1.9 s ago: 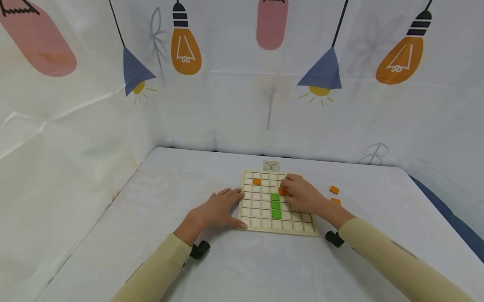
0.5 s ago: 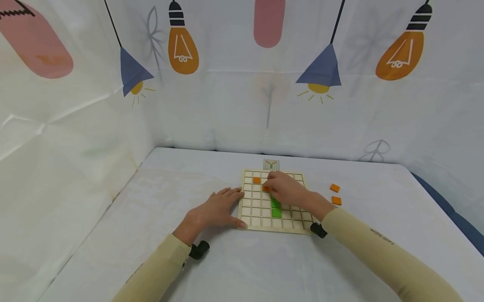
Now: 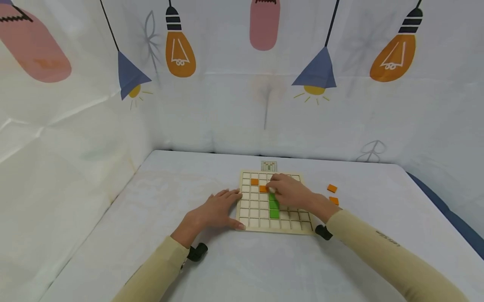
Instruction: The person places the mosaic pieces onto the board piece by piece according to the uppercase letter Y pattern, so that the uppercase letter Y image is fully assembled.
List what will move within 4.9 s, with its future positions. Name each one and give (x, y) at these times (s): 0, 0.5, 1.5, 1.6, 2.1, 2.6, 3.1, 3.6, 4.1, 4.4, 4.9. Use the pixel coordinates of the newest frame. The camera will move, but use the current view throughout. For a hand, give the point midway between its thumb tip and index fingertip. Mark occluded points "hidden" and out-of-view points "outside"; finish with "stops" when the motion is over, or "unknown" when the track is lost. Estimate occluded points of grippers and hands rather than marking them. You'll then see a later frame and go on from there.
orange square mosaic tile: (332, 188) (332, 188) (329, 188) (329, 188) (330, 188) (322, 187) (310, 183) (298, 181) (292, 182) stops
right hand: (271, 191) (289, 187) (331, 191) (332, 193) (333, 193) (325, 192) (312, 188) (300, 187) (294, 187) stops

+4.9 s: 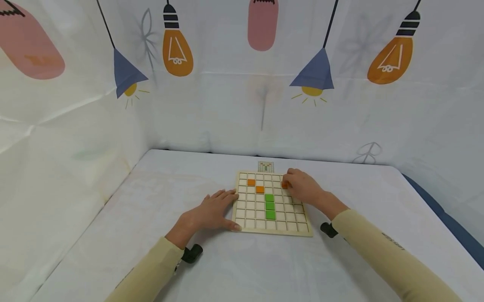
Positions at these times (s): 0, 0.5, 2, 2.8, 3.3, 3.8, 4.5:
orange square mosaic tile: hidden hidden hidden (330, 201) (328, 199) (319, 197) (302, 193)
right hand: (288, 188) (290, 188) (321, 201) (331, 204) (332, 205) (322, 203) (304, 198)

